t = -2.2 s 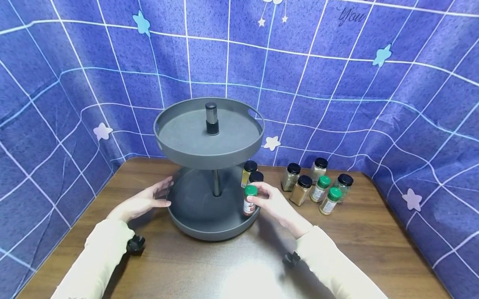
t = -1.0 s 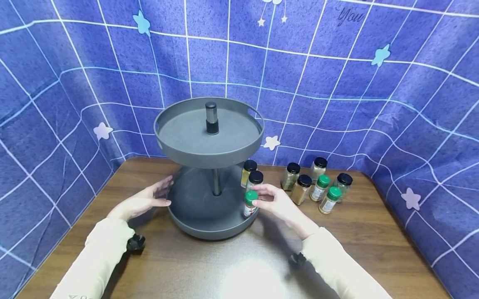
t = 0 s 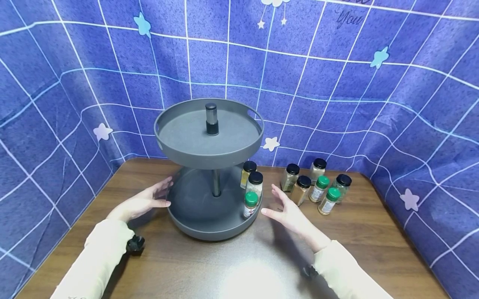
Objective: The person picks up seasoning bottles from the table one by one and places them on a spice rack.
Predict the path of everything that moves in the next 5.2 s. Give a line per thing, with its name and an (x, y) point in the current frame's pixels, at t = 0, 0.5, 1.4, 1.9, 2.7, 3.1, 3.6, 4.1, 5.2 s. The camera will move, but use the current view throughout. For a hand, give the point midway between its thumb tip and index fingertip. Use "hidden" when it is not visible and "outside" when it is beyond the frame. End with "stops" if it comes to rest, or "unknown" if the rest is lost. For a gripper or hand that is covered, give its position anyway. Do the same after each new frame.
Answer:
right hand: (262, 197) (258, 206) (251, 212) (251, 212) (252, 209) (252, 206) (252, 202) (252, 199) (255, 193)

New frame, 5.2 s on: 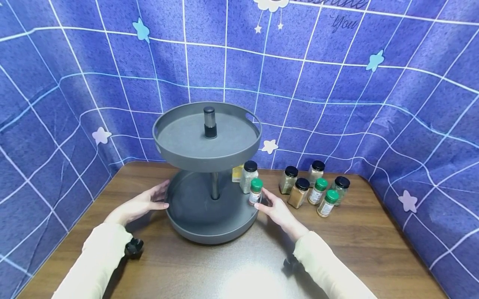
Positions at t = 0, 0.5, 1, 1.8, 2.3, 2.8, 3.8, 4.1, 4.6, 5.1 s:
right hand: (254, 195) (254, 195) (256, 203) (253, 207) (253, 203) (253, 197) (251, 186) unknown

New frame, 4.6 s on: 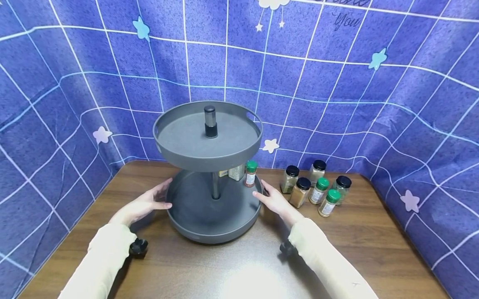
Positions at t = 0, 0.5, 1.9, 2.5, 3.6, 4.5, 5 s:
right hand: (253, 185) (258, 188) (318, 176) (330, 185) (327, 194) (327, 196) (329, 192)

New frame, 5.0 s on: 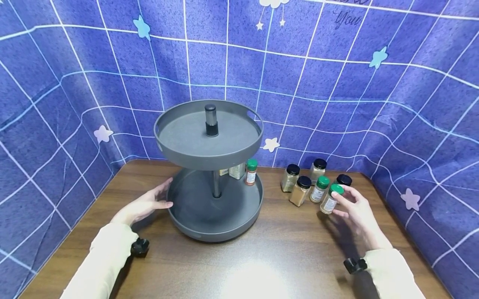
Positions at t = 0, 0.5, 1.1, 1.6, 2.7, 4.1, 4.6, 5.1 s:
green-capped bottle of beige seasoning: (332, 199) (330, 191) (320, 175) (306, 168) (273, 163) (258, 177) (256, 181) (257, 182)
right hand: (330, 191) (328, 182) (317, 167) (303, 158) (268, 154) (252, 167) (251, 173) (251, 174)

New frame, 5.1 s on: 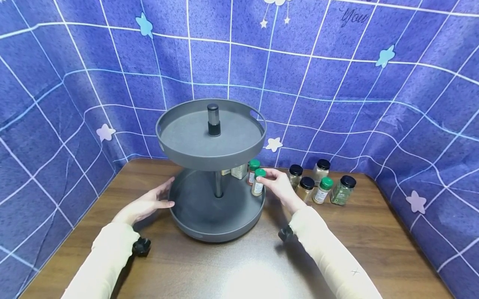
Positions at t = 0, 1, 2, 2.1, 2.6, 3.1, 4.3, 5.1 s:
right hand: (253, 175) (262, 165) (292, 149) (298, 148) (321, 147) (339, 153) (347, 174) (337, 183)

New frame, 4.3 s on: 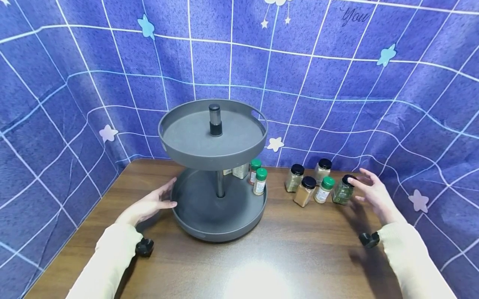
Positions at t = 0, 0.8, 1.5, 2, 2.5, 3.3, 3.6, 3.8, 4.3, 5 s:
black-capped jar of green herbs: (344, 190) (344, 189) (344, 190) (344, 190) (345, 189) (347, 181) (347, 176) (346, 174) (344, 166) (333, 155)
right hand: (349, 173) (338, 183) (338, 183) (339, 183) (341, 180) (342, 172) (341, 167) (340, 164) (337, 155) (329, 146)

